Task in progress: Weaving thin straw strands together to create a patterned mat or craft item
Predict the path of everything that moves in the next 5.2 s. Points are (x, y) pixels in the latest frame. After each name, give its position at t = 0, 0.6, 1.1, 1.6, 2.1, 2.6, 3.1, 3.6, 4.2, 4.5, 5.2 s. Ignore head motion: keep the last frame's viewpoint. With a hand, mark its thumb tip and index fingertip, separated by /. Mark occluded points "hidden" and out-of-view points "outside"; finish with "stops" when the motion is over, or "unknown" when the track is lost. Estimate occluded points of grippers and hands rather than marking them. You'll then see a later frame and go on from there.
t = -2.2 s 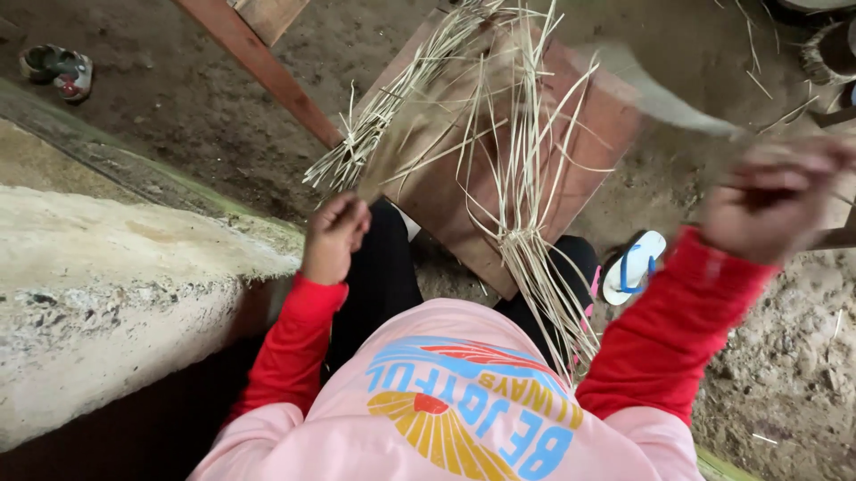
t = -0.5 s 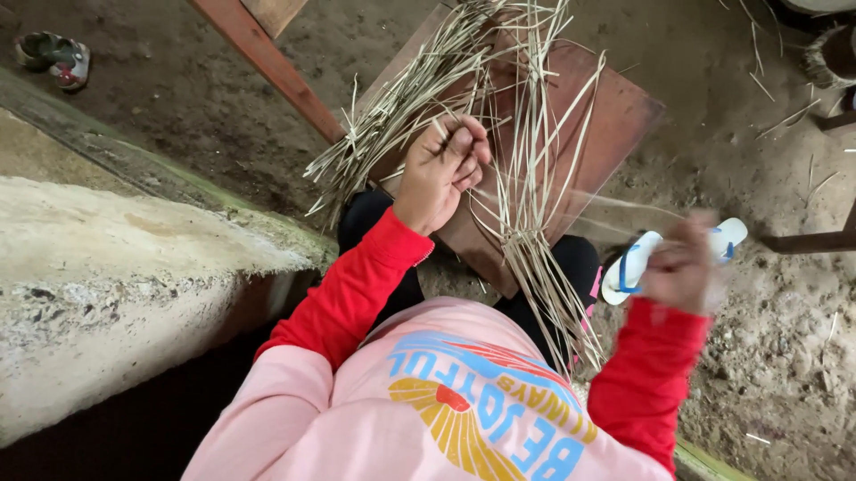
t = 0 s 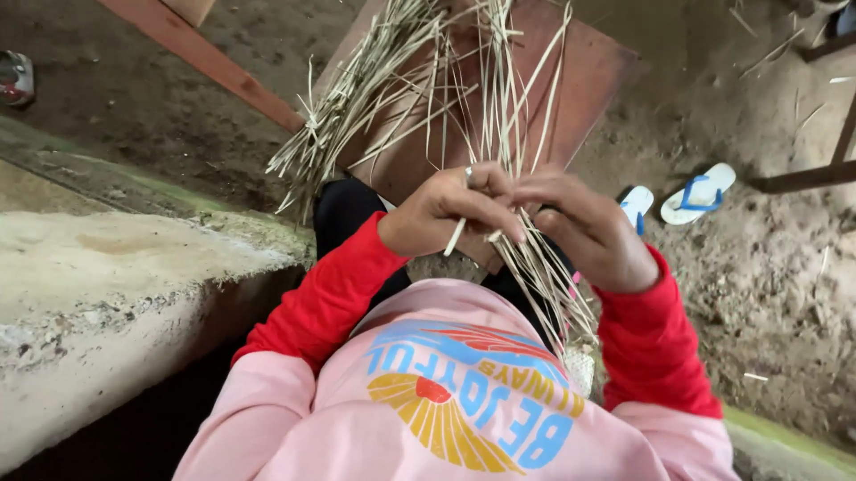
single thin straw strand: (515, 203) (490, 213) (523, 196) (504, 200) (509, 199) (516, 182) (498, 190) (462, 208) (503, 216) (496, 226) (461, 254)
left hand: (504, 250)/(521, 229) (503, 205)/(495, 201) (456, 201)/(454, 216) (504, 195)/(499, 207) (494, 211)/(504, 199) (397, 179)/(403, 193) (339, 176)/(349, 189) (287, 137)/(284, 129) (464, 206)/(466, 213) (496, 220)/(496, 228) (436, 177)/(447, 166)
right hand: (530, 215)/(515, 196) (505, 212)/(497, 208) (617, 177)/(610, 174) (516, 210)/(513, 194) (504, 198)/(512, 187) (630, 185)/(632, 197) (644, 210)/(644, 211) (592, 221)/(597, 223) (533, 230)/(535, 218) (490, 236)/(494, 229) (449, 267)/(442, 267)

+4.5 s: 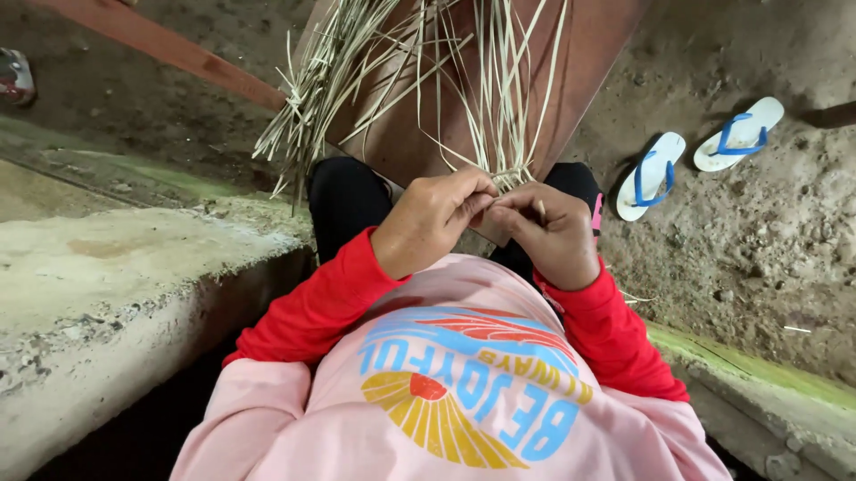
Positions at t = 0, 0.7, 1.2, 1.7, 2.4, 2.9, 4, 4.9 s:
single thin straw strand: (492, 200) (449, 238) (406, 199) (445, 178) (493, 201) (500, 169) (534, 156) (532, 159)
left hand: (490, 196)/(492, 204) (407, 159)/(419, 144) (236, 112)/(176, 49) (441, 151)/(446, 151) (508, 205)/(498, 199) (497, 183)/(484, 185) (492, 170)/(484, 183) (495, 167)/(486, 178)
right hand: (488, 211)/(492, 203) (443, 249)/(436, 250) (525, 210)/(528, 213) (529, 204)/(525, 196) (532, 197)/(523, 189) (527, 185)/(532, 189) (577, 159)/(572, 146) (566, 162)/(568, 160)

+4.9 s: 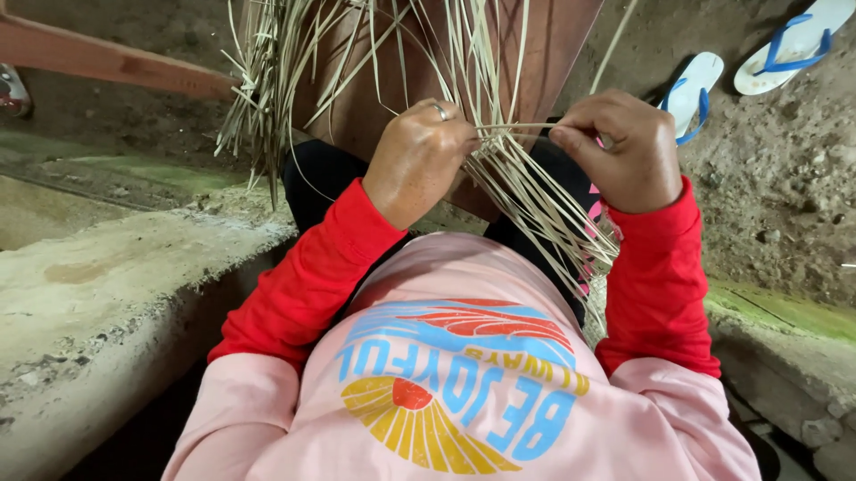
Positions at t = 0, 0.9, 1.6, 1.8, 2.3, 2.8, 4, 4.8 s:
partly woven straw piece: (490, 140) (490, 145) (489, 146) (491, 146) (488, 145) (487, 142) (469, 152) (474, 152)
single thin straw strand: (515, 127) (501, 140) (505, 135) (502, 134) (500, 137) (499, 135) (464, 148) (497, 137)
left hand: (474, 140)/(466, 154) (461, 145)/(453, 163) (480, 151)/(471, 155) (481, 147)/(465, 150) (462, 134)/(462, 147) (459, 127)/(461, 141) (452, 151)/(455, 157) (453, 153)/(452, 163)
right hand: (553, 127)/(555, 126) (541, 150)/(521, 146) (531, 138)/(536, 138) (524, 134)/(532, 132) (514, 137)/(528, 142) (512, 132)/(521, 126) (466, 138)/(480, 141) (524, 124)/(523, 120)

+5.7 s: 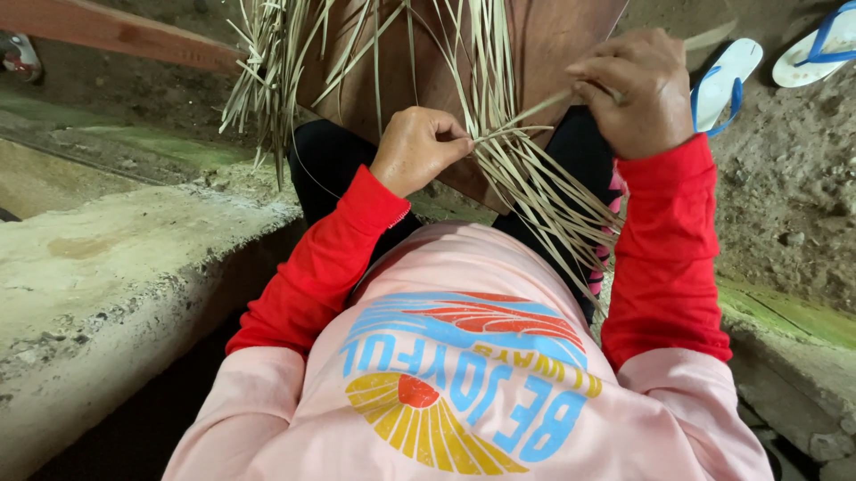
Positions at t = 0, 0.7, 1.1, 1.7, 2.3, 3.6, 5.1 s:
single thin straw strand: (532, 110) (479, 136) hidden hidden hidden hidden hidden
left hand: (474, 142)/(467, 152) (468, 145)/(470, 140) (467, 139)/(467, 141) (475, 143)/(479, 135) (466, 144)/(477, 147) (481, 130)/(472, 137) (489, 134)/(490, 125)
right hand: (567, 80)/(571, 73) (481, 124)/(491, 129) (477, 138)/(484, 136) (483, 134)/(483, 132) (482, 137)/(483, 132) (656, 245)/(687, 261) (493, 128)/(492, 129)

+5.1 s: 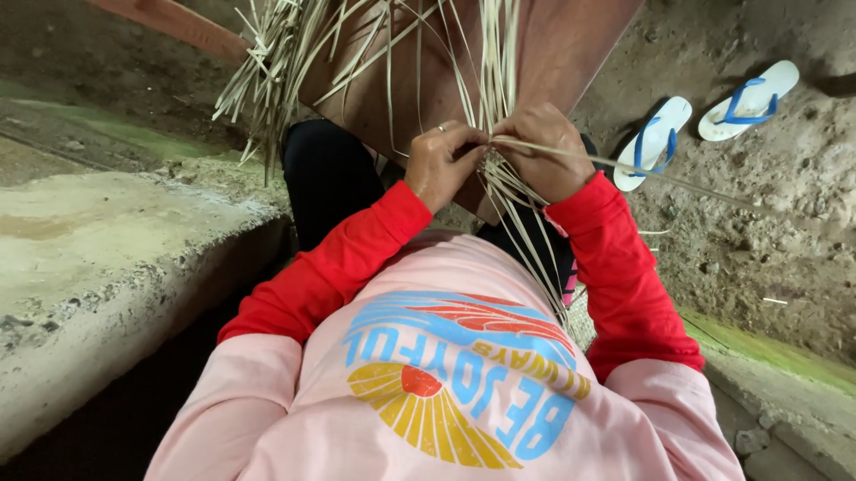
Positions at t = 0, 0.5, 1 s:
right hand: (493, 144)/(492, 145) (491, 167)/(498, 162) (505, 156)/(518, 157)

